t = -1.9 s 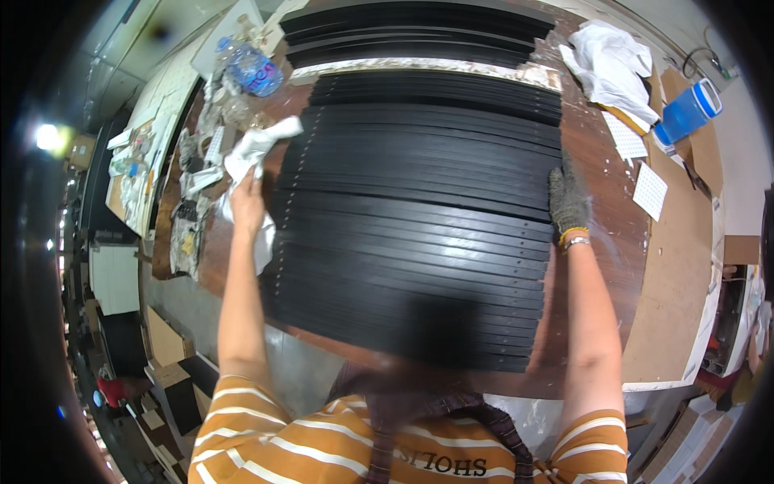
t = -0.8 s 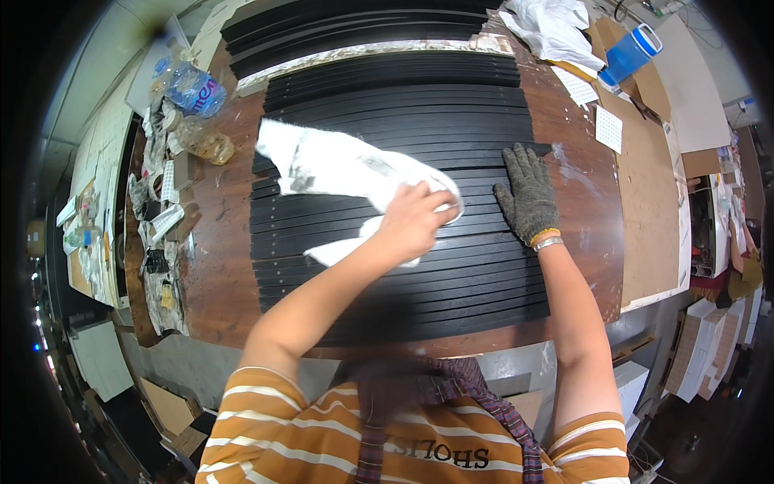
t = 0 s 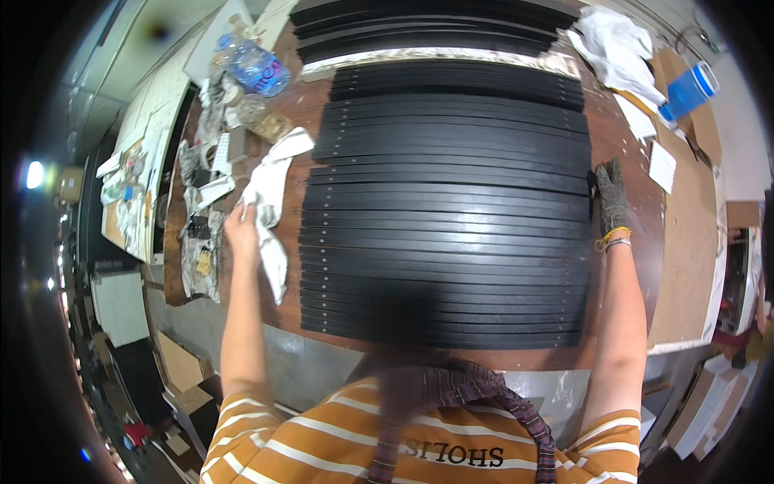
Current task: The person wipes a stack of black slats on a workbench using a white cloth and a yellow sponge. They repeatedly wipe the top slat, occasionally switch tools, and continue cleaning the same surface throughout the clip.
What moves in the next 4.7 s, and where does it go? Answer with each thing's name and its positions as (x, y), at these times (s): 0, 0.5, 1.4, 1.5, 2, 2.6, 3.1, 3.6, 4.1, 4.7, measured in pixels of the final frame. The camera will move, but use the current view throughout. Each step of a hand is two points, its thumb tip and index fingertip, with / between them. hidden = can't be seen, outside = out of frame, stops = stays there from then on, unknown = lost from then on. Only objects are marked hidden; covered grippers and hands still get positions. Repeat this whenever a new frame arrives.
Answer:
white cloth: (269, 194) (289, 178) (316, 151) (316, 152) (248, 207) (267, 213) (281, 201) (274, 234) (273, 244) (380, 247)
stack of black slats: (450, 203) (446, 187) (459, 193) (459, 194) (447, 189) (448, 195) (452, 193) (449, 199) (451, 193) (448, 188)
left hand: (252, 205)/(251, 199) (287, 169)/(285, 159) (372, 142)/(371, 123) (367, 142)/(367, 123) (204, 217)/(199, 203) (310, 191)/(311, 169) (318, 184)/(326, 162) (306, 201)/(311, 180) (323, 230)/(323, 208) (438, 267)/(468, 255)
right hand: (598, 164)/(608, 157) (546, 163)/(560, 128) (501, 146)/(523, 116) (501, 144)/(523, 114) (502, 119)/(522, 91) (481, 153)/(497, 117) (483, 184)/(502, 144) (504, 242)/(524, 197) (494, 261)/(514, 215) (492, 263)/(512, 223)

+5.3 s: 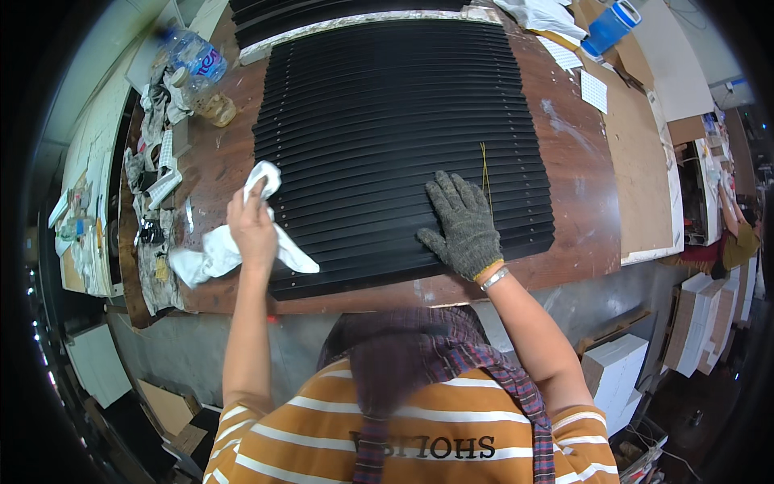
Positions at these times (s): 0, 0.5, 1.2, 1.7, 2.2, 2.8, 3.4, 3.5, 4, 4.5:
white cloth: (236, 240) (268, 234) (271, 238) (223, 272) (421, 243) (473, 250) (437, 275) (457, 267) (275, 319) (233, 261)
left hand: (275, 204)/(281, 178) (314, 226)/(328, 205) (336, 215)/(346, 195) (260, 303)/(272, 287) (471, 249)/(479, 221) (494, 254)/(515, 241) (477, 263)/(496, 253) (482, 264)/(501, 254) (257, 330)/(254, 303) (170, 267)/(159, 260)
right hand: (425, 231)/(436, 182) (618, 258)/(626, 246) (498, 272)/(525, 207) (480, 263)/(503, 191) (528, 245)/(534, 183) (517, 246)/(524, 178) (517, 246)/(527, 184) (517, 246)/(527, 184) (520, 240)/(541, 191) (538, 236)/(556, 202)

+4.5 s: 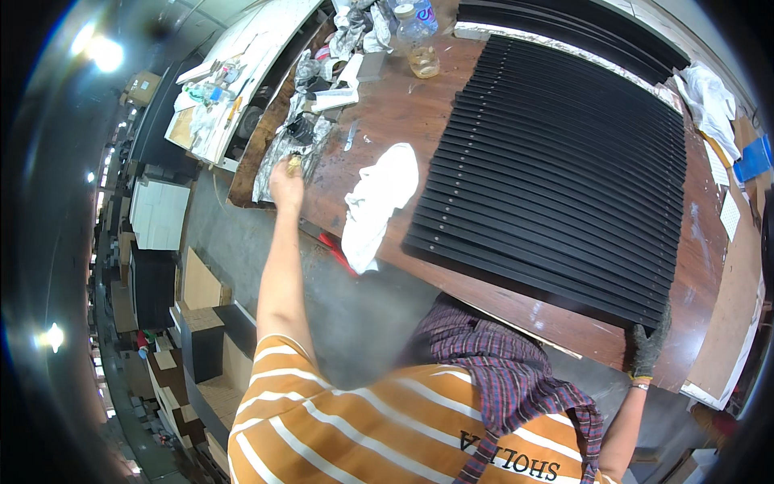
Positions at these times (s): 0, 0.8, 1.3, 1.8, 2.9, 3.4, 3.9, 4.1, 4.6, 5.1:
white cloth: (377, 203) (377, 203) (377, 203) (377, 203) (377, 203) (377, 203) (396, 197) (386, 200) (589, 300) (550, 296)
yellow sponge: (294, 163) (324, 133) (648, 314) (635, 326) (404, 237) (294, 183) (297, 167) stops
left hand: (301, 170)/(293, 157) (321, 148)/(314, 136) (614, 310)/(642, 304) (598, 321)/(620, 318) (385, 249)/(402, 233) (296, 195)/(287, 181) (390, 214)/(389, 176) (376, 194)/(383, 165) (576, 314)/(604, 315) (507, 292)/(525, 277)
right hand: (635, 325)/(663, 303) (630, 323)/(658, 301) (634, 306)/(651, 289) (636, 303)/(651, 287) (642, 310)/(654, 293) (656, 316)/(663, 301) (656, 321)/(664, 307) (650, 318)/(662, 302) (619, 319)/(649, 282) (617, 320)/(653, 279)

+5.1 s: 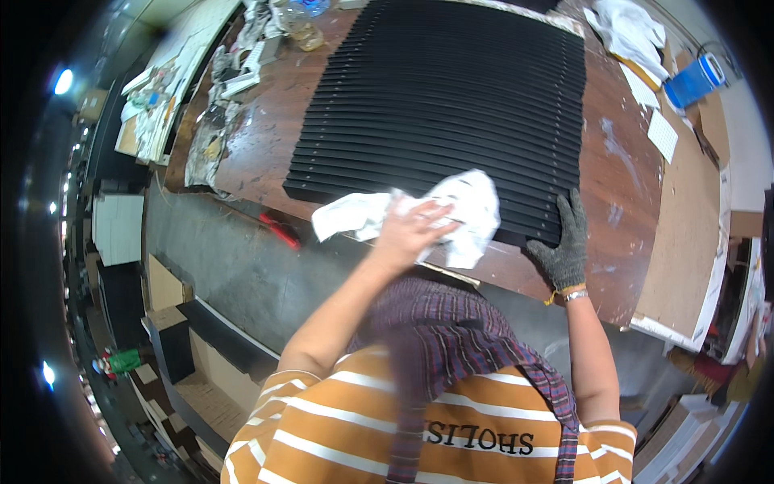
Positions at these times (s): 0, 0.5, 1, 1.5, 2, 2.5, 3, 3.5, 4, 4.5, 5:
white cloth: (423, 218) (446, 197) (367, 173) (381, 104) (358, 129) (288, 139) (267, 155) (397, 84) (329, 67) (377, 46) (583, 77)
left hand: (397, 227)/(412, 210) (485, 229)/(506, 213) (398, 198)/(413, 179) (356, 92)/(363, 75) (365, 126)/(383, 117) (294, 139)/(303, 122) (275, 149)/(269, 147) (413, 100)/(411, 91) (329, 73)/(331, 68) (382, 60)/(391, 49) (603, 100)/(611, 99)
right hand: (527, 246)/(559, 197) (528, 242)/(561, 198) (526, 246)/(559, 199) (525, 246)/(559, 200) (524, 248)/(559, 200) (526, 249)/(562, 202) (543, 251)/(569, 204) (577, 124)/(599, 112) (579, 118)/(601, 110) (565, 109)/(593, 103) (559, 109)/(585, 109)

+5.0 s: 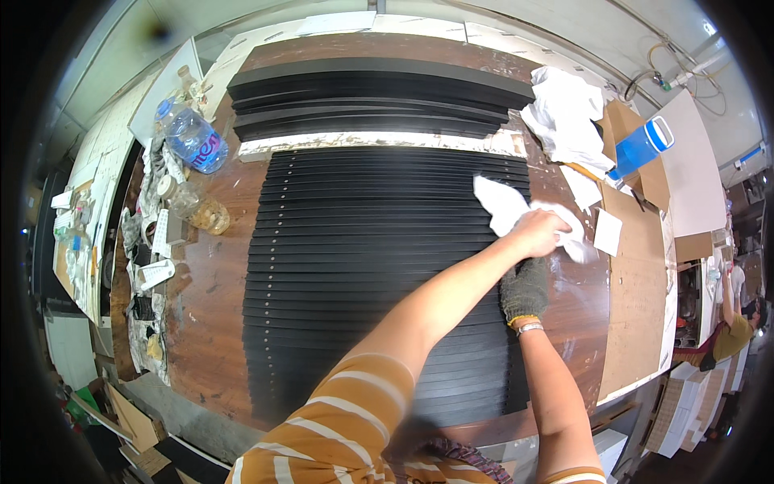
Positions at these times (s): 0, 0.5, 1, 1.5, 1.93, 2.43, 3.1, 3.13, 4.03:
white cloth: (530, 220) (397, 156) (502, 205) (422, 185) (417, 212) (344, 318) (185, 341) stops
left hand: (548, 231)/(557, 223) (394, 176)/(396, 168) (492, 221)/(502, 212) (433, 200)/(442, 182) (412, 227)/(424, 217) (351, 350)/(353, 334) (207, 311)/(200, 299) (220, 299)/(214, 284) (359, 183)/(347, 158)
right hand: (504, 260)/(529, 244) (507, 255)/(534, 240) (508, 255)/(531, 241) (507, 254)/(531, 240) (506, 254)/(531, 239) (517, 248)/(535, 231) (528, 245)/(547, 229) (528, 246)/(546, 230) (518, 292)/(544, 271)

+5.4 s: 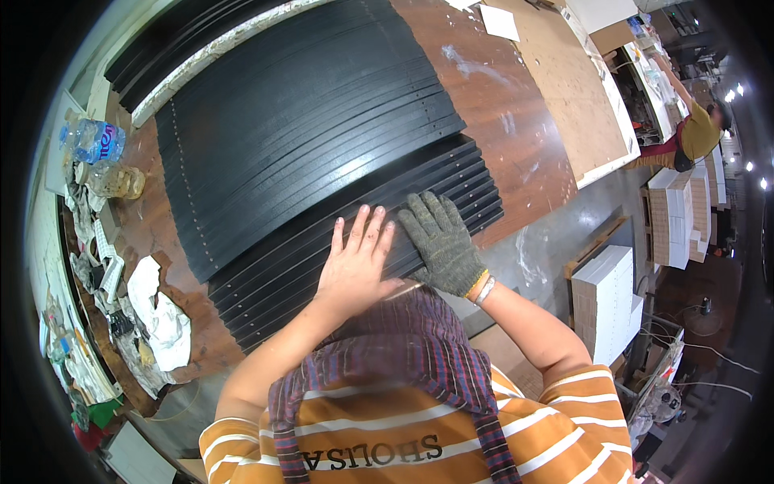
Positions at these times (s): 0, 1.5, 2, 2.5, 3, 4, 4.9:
stack of black slats: (317, 157) (319, 165) (304, 152) (317, 143) (333, 166) (348, 171) (316, 158)
left hand: (397, 283)/(388, 224) (186, 327)/(176, 316) (195, 265)/(187, 252) (238, 67)/(224, 59) (236, 101)/(214, 103) (400, 307)/(415, 294) (406, 262)/(430, 260)
right hand: (411, 265)/(405, 212) (416, 249)/(411, 191) (409, 248)/(421, 196) (394, 245)/(424, 237) (426, 235)/(452, 203) (312, 63)/(343, 40) (252, 83)/(256, 49)

